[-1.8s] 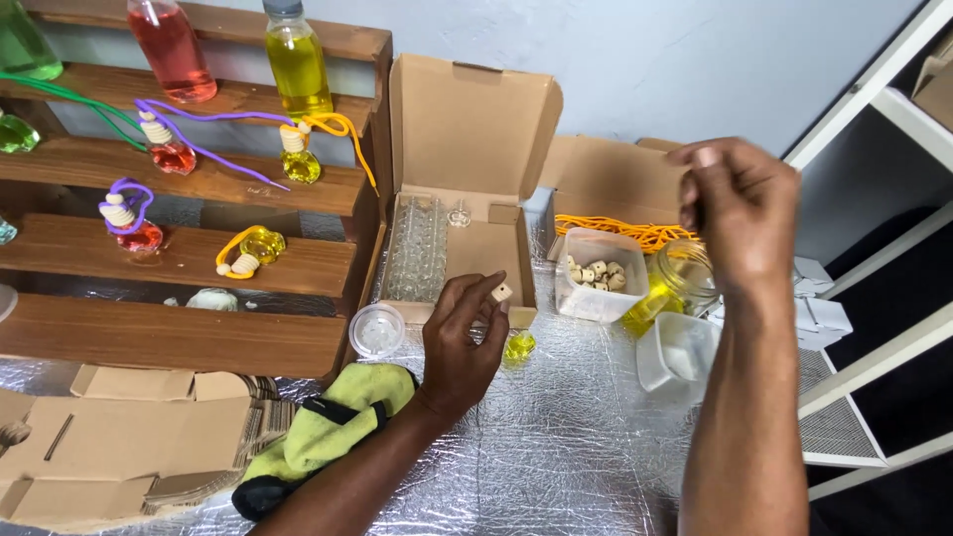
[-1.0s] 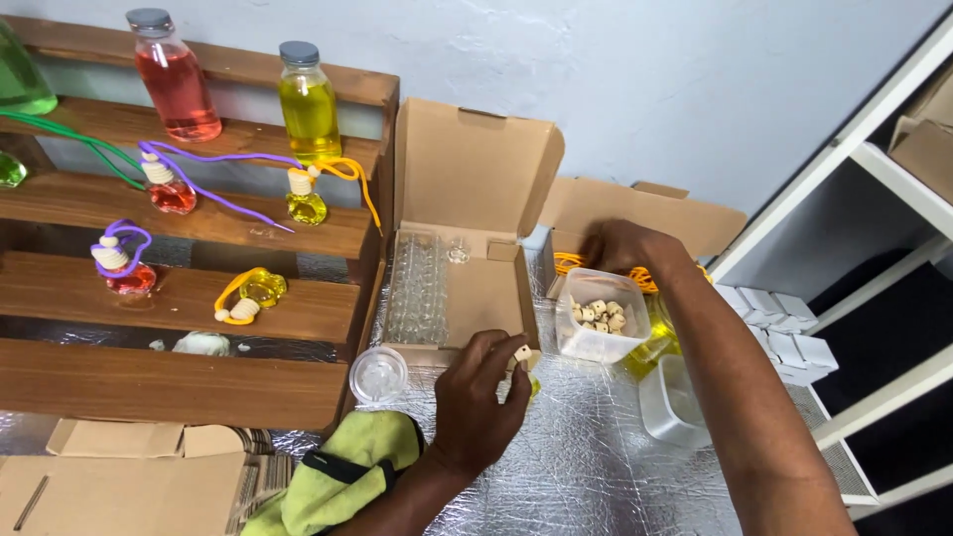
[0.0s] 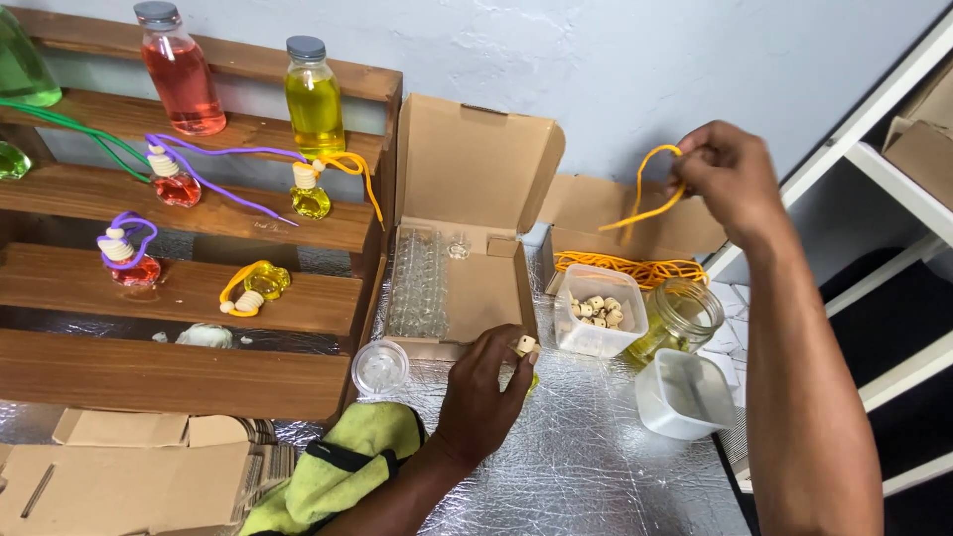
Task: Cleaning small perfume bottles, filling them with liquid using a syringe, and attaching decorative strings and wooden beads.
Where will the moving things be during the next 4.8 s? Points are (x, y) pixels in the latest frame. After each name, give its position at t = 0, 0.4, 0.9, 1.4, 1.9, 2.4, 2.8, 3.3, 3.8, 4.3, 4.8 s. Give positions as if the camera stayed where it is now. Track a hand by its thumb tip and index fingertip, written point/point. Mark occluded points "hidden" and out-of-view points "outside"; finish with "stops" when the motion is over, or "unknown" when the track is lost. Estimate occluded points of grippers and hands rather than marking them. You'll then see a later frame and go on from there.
wooden bottle cap: (526, 345) (516, 338) (545, 361) (555, 379) (536, 363) (558, 387) (520, 338) (533, 354) (541, 365) (552, 379) (552, 379)
orange string: (655, 167) (628, 325) (574, 375) (554, 359) (547, 355) (551, 362) (549, 392) (549, 361) (567, 371) stops
left hand: (531, 356)/(527, 335) (515, 352)/(520, 321) (548, 372)/(549, 353) (559, 387)/(558, 378) (544, 370)/(545, 360) (565, 395)/(560, 387) (532, 351)/(524, 337) (546, 370)/(545, 334) (549, 380)/(555, 351) (559, 398)/(560, 363) (560, 401)/(560, 366)
right hand: (676, 169)/(675, 160) (661, 318)/(647, 299) (628, 379)/(620, 347) (589, 388)/(591, 399) (579, 407)/(583, 423) (577, 414)/(560, 412) (543, 430)/(538, 422) (549, 427)/(544, 424) (588, 390)/(574, 376) (580, 396)/(575, 391) (578, 398)/(576, 400)

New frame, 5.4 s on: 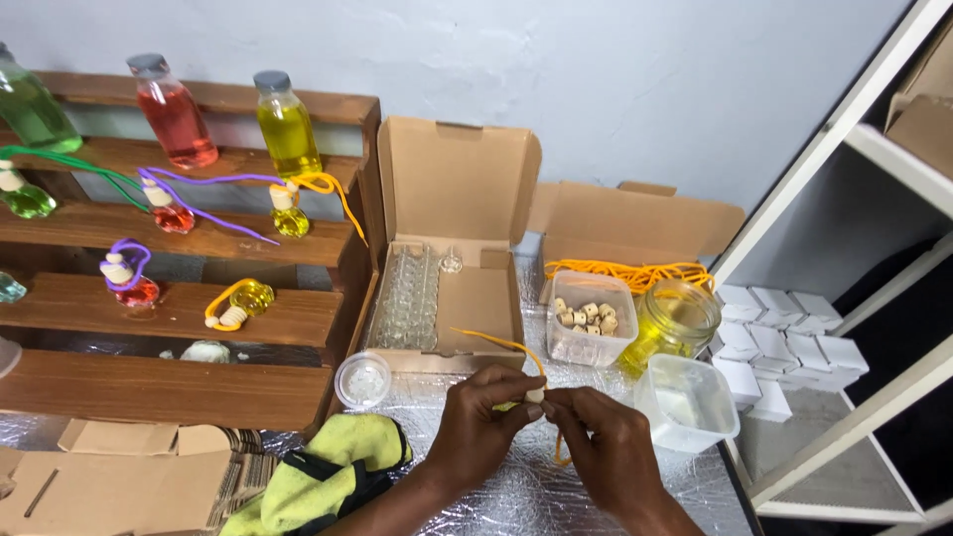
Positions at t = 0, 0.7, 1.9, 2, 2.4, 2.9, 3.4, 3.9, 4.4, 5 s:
wooden bottle cap: (535, 395) (536, 392) (543, 396) (542, 394) (541, 403) (624, 375) (662, 361) (676, 358) (553, 402) (550, 396)
orange string: (539, 369) (543, 371) (539, 373) (538, 372) (541, 379) (565, 361) (617, 355) (636, 372) (539, 434) (551, 434)
left hand: (542, 409)/(546, 382) (543, 406)/(536, 386) (534, 398)/(538, 383) (534, 398)/(537, 384) (532, 399)/(533, 396) (471, 339)/(473, 343) (491, 358)/(493, 361) (524, 423)/(526, 424) (541, 410)/(551, 394) (533, 399)/(540, 391)
right hand: (550, 410)/(546, 405) (547, 403)/(547, 402) (556, 397)/(542, 382) (557, 396)/(542, 382) (546, 410)/(537, 392) (621, 383)/(623, 370) (662, 363)/(665, 354) (677, 360)/(677, 353) (559, 418)/(550, 389) (549, 404)/(544, 390)

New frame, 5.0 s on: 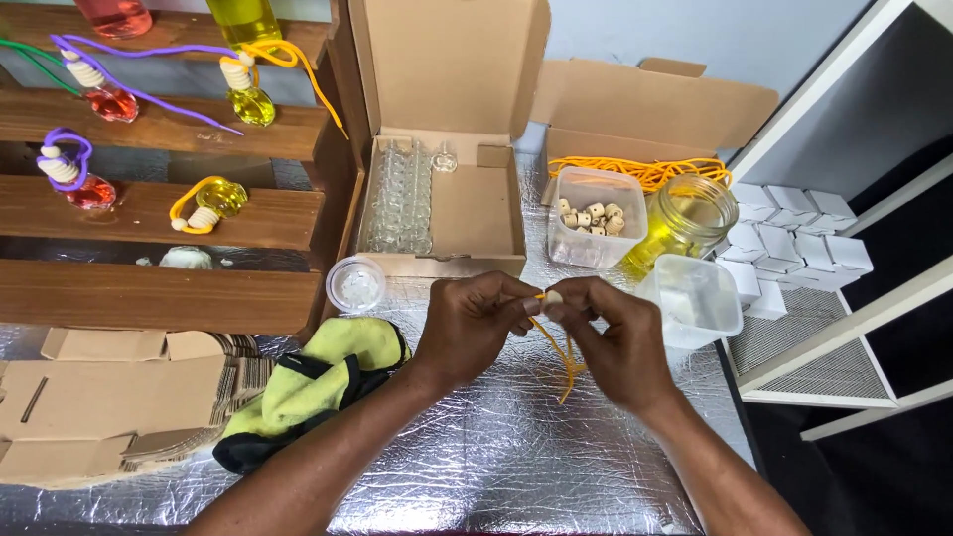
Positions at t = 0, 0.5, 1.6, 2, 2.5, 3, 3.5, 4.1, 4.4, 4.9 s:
wooden bottle cap: (552, 299) (581, 289) (563, 291) (560, 295) (559, 292) (540, 310) (522, 288) hidden hidden hidden
orange string: (552, 337) (548, 305) (523, 310) (523, 324) (524, 327) (505, 344) (515, 347) (514, 289) (527, 300) (548, 319)
small bottle of yellow perfume: hidden hidden (509, 297) (528, 305) (518, 307) (505, 295) stops
left hand: (534, 303)/(541, 295) (533, 313)/(543, 311) (509, 316)/(502, 279) (532, 316)/(537, 299) (525, 316)/(527, 298) (496, 296)/(523, 270) (524, 287)/(527, 274) (449, 265)/(455, 253) (551, 341)/(562, 326) (525, 332)/(533, 330)
right hand: (550, 307)/(546, 293) (586, 286)/(580, 278) (563, 300)/(552, 279) (566, 297)/(547, 278) (562, 293)/(546, 278) (548, 318)/(552, 307) (508, 348)/(489, 311) (577, 301)/(560, 324) (542, 338)/(541, 365) (572, 309)/(571, 335)

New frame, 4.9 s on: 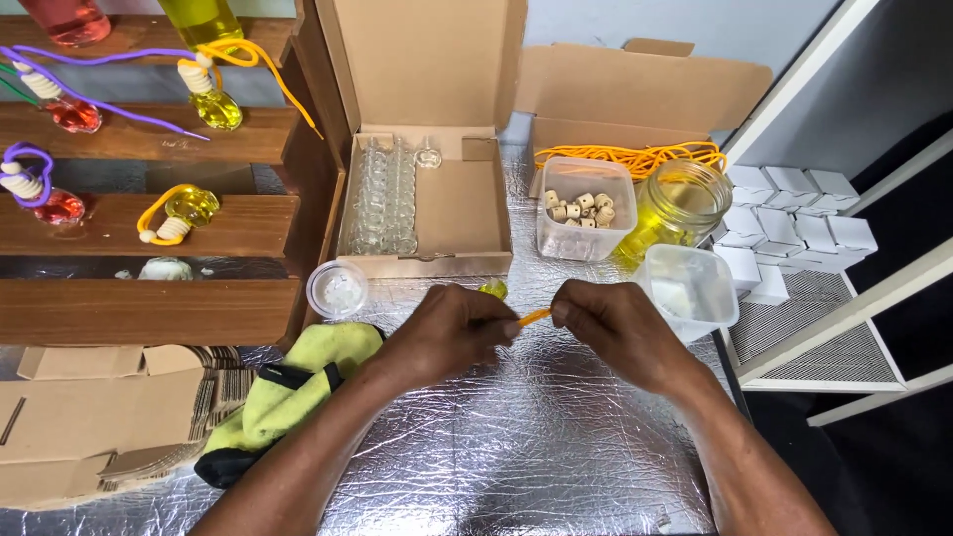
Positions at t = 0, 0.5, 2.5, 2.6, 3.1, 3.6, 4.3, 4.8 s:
orange string: (533, 317) (491, 338) (482, 332) (479, 335) (461, 348) (496, 390) (501, 395) (503, 396)
left hand: (510, 332)/(519, 329) (510, 312)/(521, 313) (503, 293)/(517, 302) (497, 302)/(511, 322) (472, 265)/(472, 269) (550, 352)/(548, 360) (555, 364)/(558, 374) (557, 365)/(561, 376)
right hand: (557, 307)/(558, 333) (558, 305)/(547, 298) outside/(495, 515) (503, 419)/(521, 360) (451, 452)/(453, 459) (573, 209)/(564, 214) (571, 221)/(558, 223) (577, 219)/(569, 221)

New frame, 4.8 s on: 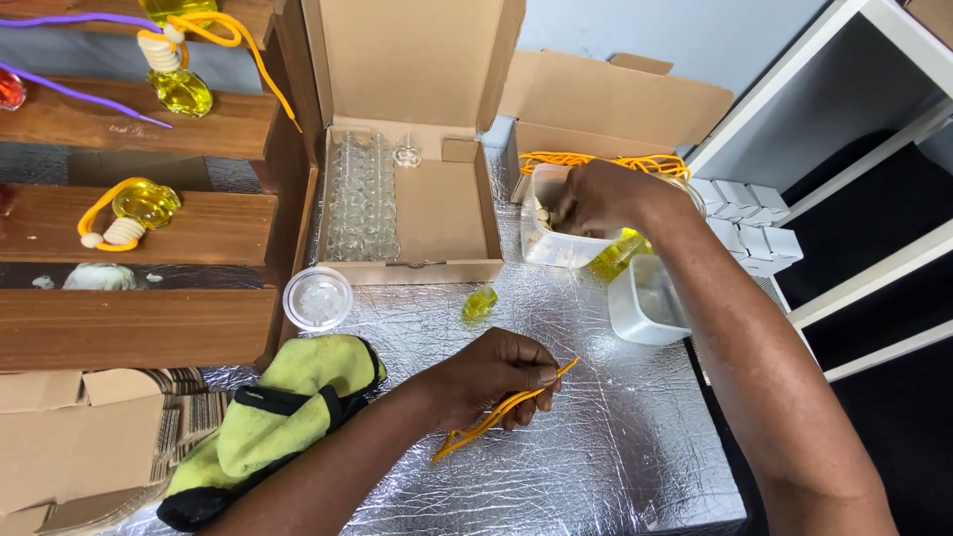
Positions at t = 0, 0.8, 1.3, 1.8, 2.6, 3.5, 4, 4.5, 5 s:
right hand: (564, 229)/(555, 231) (592, 229)/(578, 234) (573, 203)/(572, 199) (587, 230)/(580, 230) (599, 182)/(586, 201) (588, 226)/(580, 224) (568, 235)/(561, 239) (580, 236)/(573, 243) (575, 229)/(569, 218)

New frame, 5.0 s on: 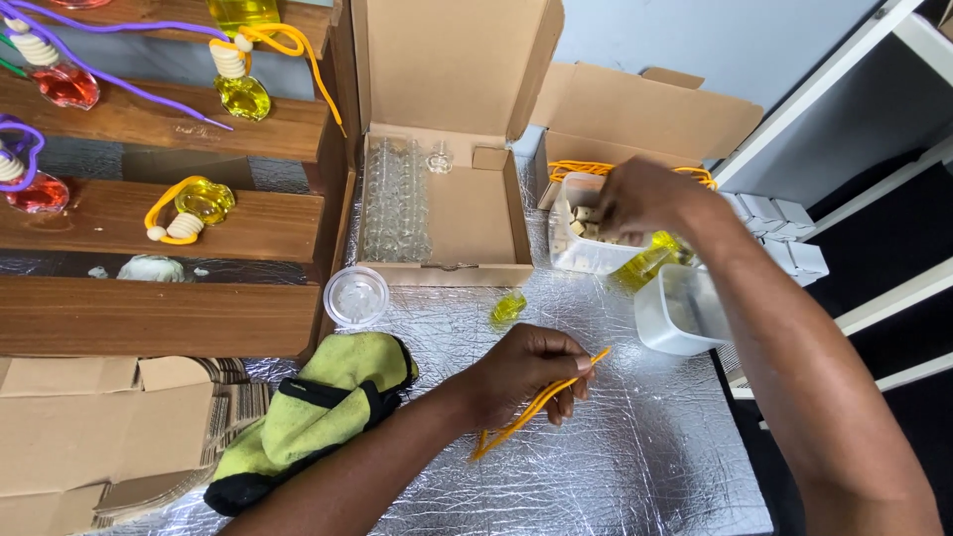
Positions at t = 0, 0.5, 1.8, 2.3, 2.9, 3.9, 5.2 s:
orange string: (538, 405) (521, 400) (518, 417) (517, 418) (521, 418) (520, 418) (510, 422)
small round wooden bead: hidden (610, 292) (596, 322) (601, 322) (598, 325) (596, 332) hidden
left hand: (591, 365)/(594, 375) (574, 337)/(582, 340) (568, 355)/(583, 347) (569, 359)/(581, 351) (570, 361)/(581, 354) (568, 360)/(581, 357) (587, 345)/(590, 339)
right hand: (605, 234)/(598, 224) (611, 308)/(607, 298) (594, 332)/(597, 317) (600, 332)/(603, 317) (596, 339)/(600, 320) (595, 346)/(596, 329) (609, 322)/(600, 335)

